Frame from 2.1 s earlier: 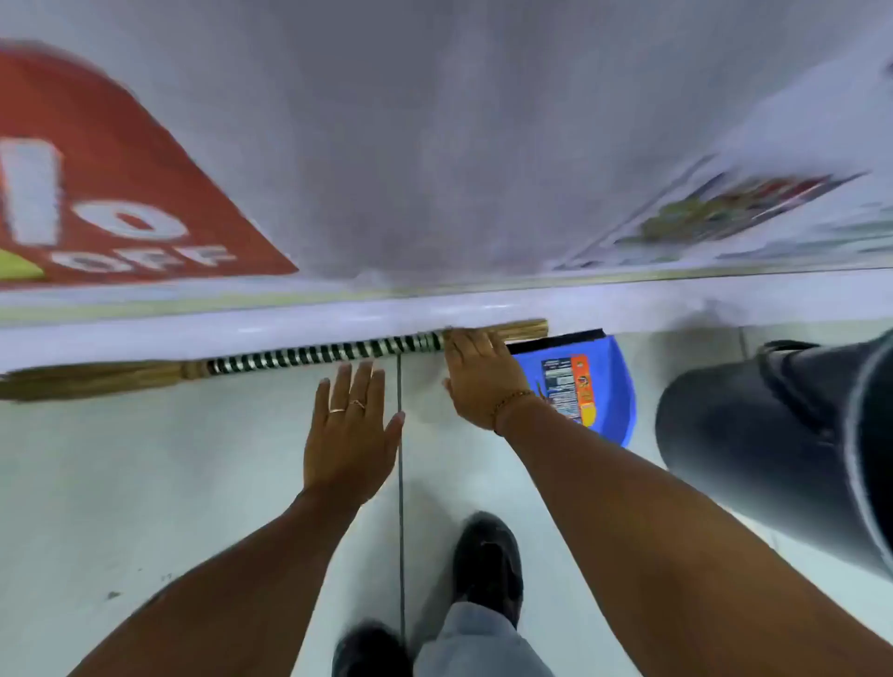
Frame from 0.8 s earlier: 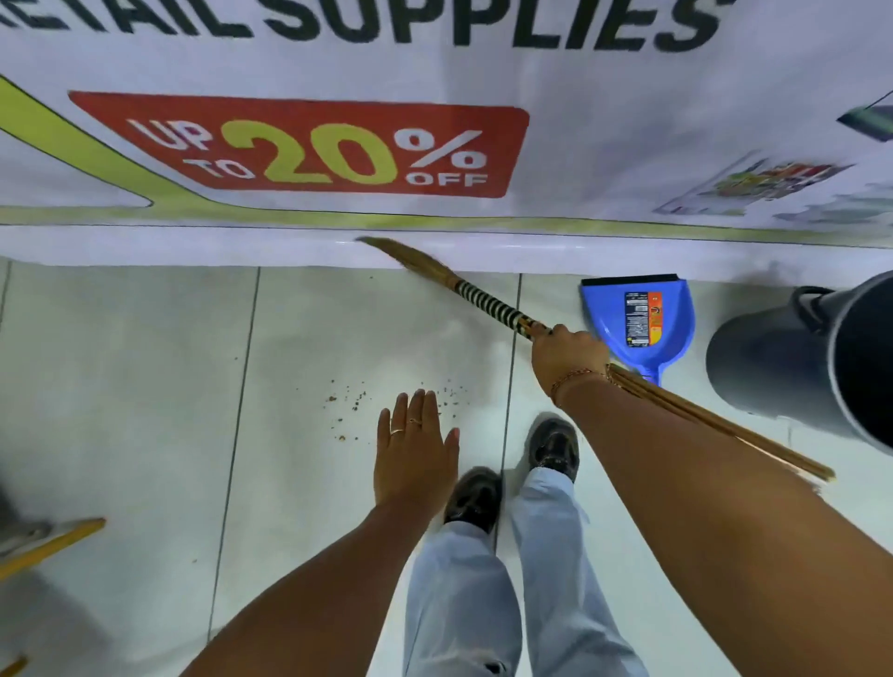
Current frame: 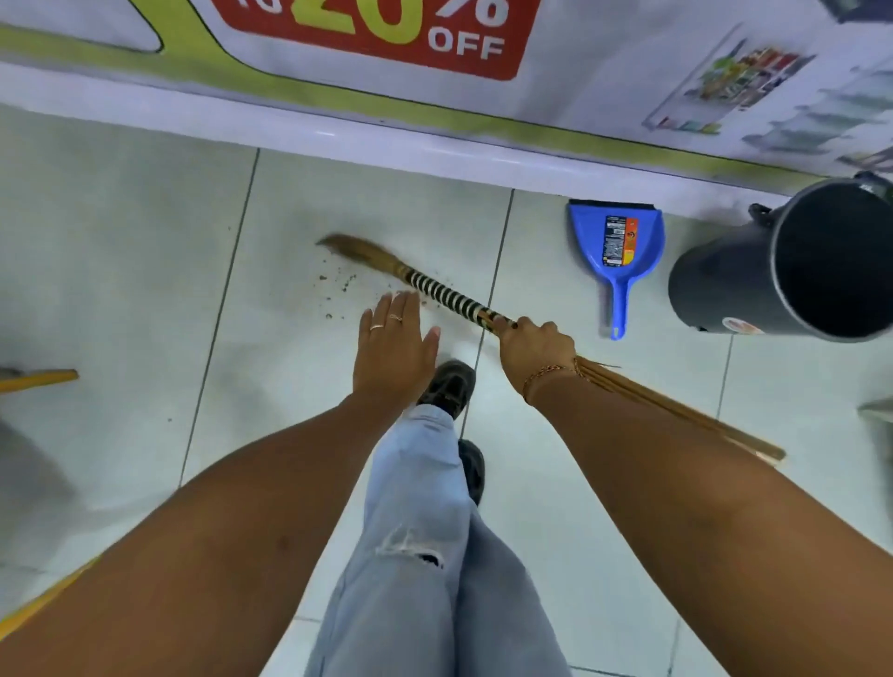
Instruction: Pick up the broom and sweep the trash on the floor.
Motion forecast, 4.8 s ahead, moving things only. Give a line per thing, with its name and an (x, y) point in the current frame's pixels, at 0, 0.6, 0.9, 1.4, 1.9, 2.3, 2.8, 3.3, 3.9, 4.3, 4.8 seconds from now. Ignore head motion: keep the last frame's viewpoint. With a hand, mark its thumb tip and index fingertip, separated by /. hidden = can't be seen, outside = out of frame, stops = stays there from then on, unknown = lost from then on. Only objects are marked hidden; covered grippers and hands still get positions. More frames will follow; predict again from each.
straw broom with striped handle: (472, 310) (442, 432) (367, 415) (317, 406) (328, 497) (279, 445) (330, 382) (447, 306) (381, 306) (364, 185) (339, 208)
small pile of brown crumbs: (349, 286) (349, 286) (333, 302) (277, 314) (216, 334) (280, 307) (316, 281) stops
left hand: (432, 335)/(407, 308) (324, 414)/(310, 373) (277, 413)/(265, 373) (231, 422)/(221, 381) (210, 447)/(208, 399) (182, 440)/(177, 391) (244, 414)/(237, 366) (354, 299)/(341, 263) (319, 293)/(299, 266) (287, 275)/(260, 252) (289, 270)/(262, 252)
right hand: (522, 345)/(509, 317) (435, 466)/(444, 462) (365, 445)/(377, 439) (329, 460)/(340, 427) (316, 537)/(333, 534) (269, 479)/(285, 478) (329, 443)/(351, 410) (445, 342)/(455, 344) (415, 341)/(412, 333) (395, 231)/(400, 206) (374, 222)/(372, 216)

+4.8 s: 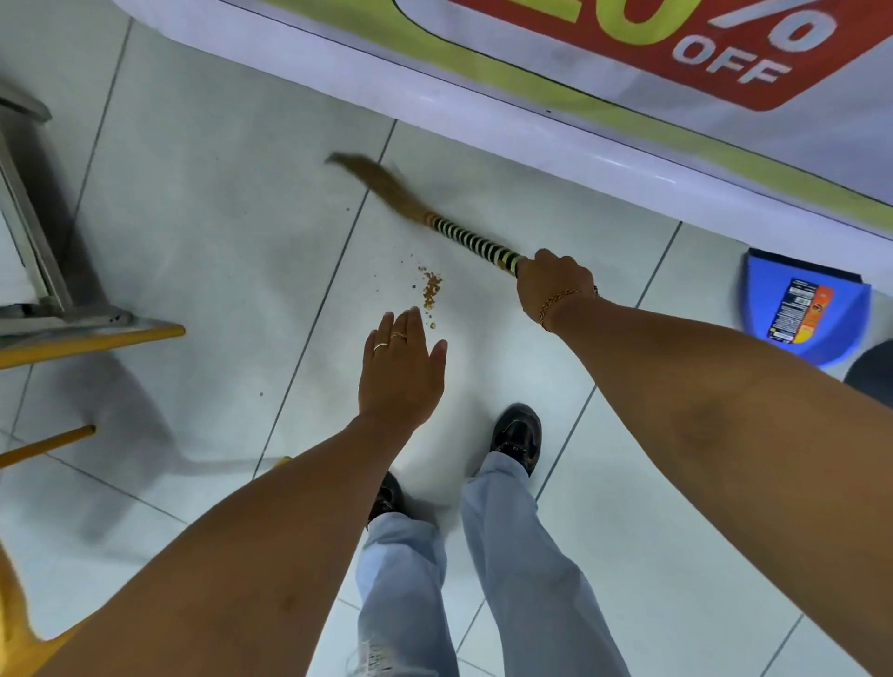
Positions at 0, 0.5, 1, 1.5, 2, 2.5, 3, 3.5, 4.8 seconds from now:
straw broom with striped handle: (498, 255) (563, 355) (518, 450) (425, 490) (450, 563) (345, 526) (433, 450) (405, 429) outside
small pile of brown crumbs: (431, 289) (431, 289) (431, 289) (382, 312) (373, 324) stops
left hand: (439, 342)/(409, 307) (457, 407)/(430, 362) (336, 478)/(324, 428) (299, 476)/(290, 428) (292, 511)/(283, 459) (268, 517)/(260, 467) (293, 506)/(285, 454) (297, 487)/(286, 438) outside
right hand: (539, 286)/(534, 270) (651, 422)/(622, 382) (522, 500)/(532, 479) (443, 547)/(449, 511) (445, 633)/(462, 593) (338, 584)/(356, 564) (426, 523)/(449, 492) (427, 488)/(437, 457) outside

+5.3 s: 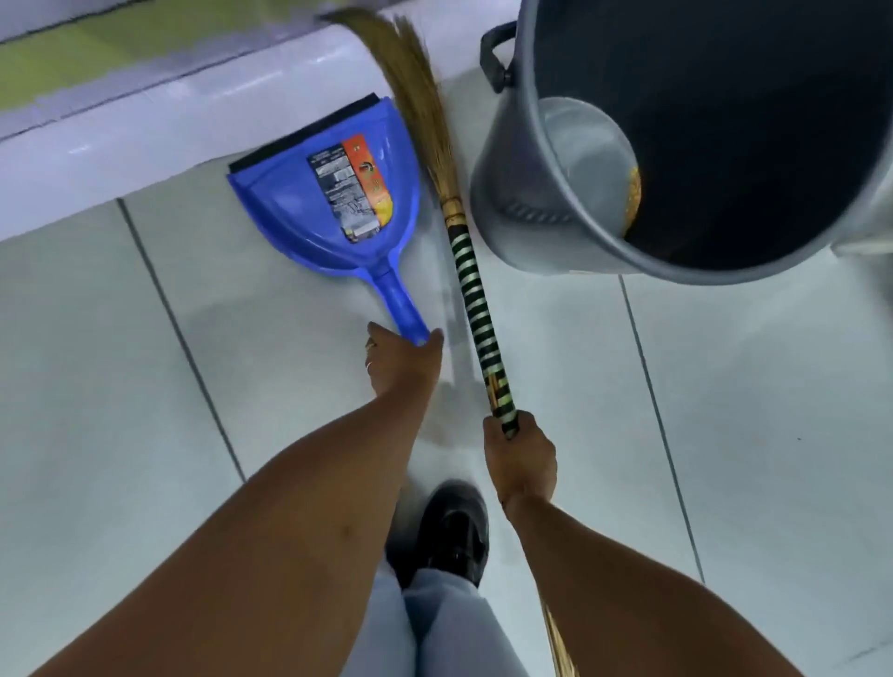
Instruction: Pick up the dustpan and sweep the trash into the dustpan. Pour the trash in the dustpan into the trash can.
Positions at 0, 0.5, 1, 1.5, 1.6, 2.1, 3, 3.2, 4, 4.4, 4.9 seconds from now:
straw broom with striped handle: (484, 335) (478, 355) outside outside outside outside outside outside outside outside (505, 586)
blue plastic dustpan: (342, 198) (313, 246) outside outside outside outside outside outside outside outside (213, 65)
small pile of brown crumbs: outside outside outside outside outside outside outside outside outside outside (346, 38)
left hand: (439, 331)/(377, 329) (343, 413)/(312, 401) outside outside outside outside outside outside outside unknown
right hand: (496, 420)/(501, 427) (484, 430)/(498, 448) outside outside outside outside outside outside outside unknown

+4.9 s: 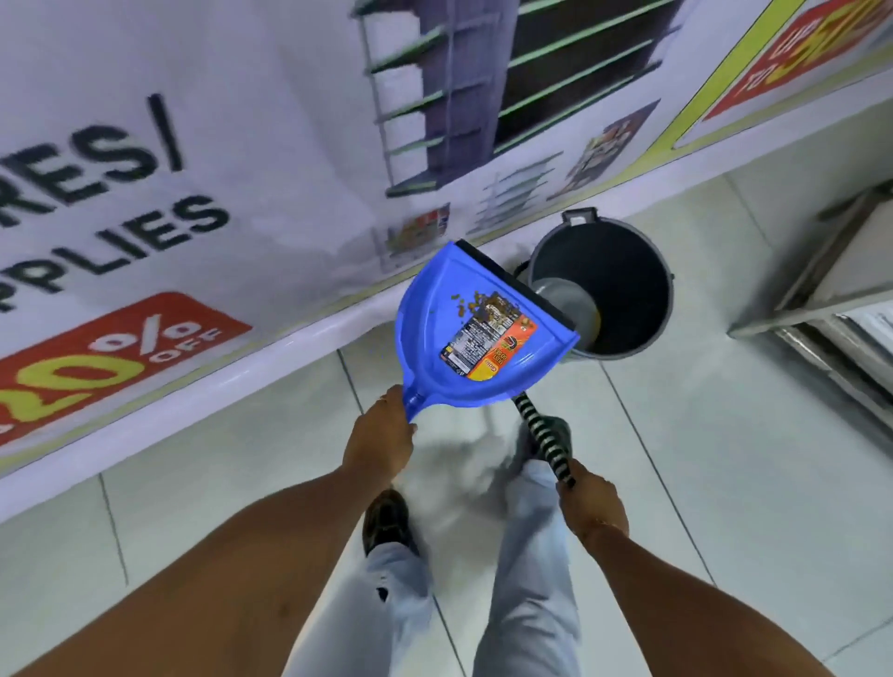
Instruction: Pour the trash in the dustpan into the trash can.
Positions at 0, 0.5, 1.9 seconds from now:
straw broom with striped handle: (548, 444) (603, 400) (297, 389)
blue plastic dustpan: (474, 332) (619, 279) (336, 462)
left hand: (417, 414)/(406, 382) (559, 295)/(552, 316) (282, 526)/(283, 498)
right hand: (566, 478)/(564, 461) (630, 428)/(620, 418) (321, 380)/(307, 376)

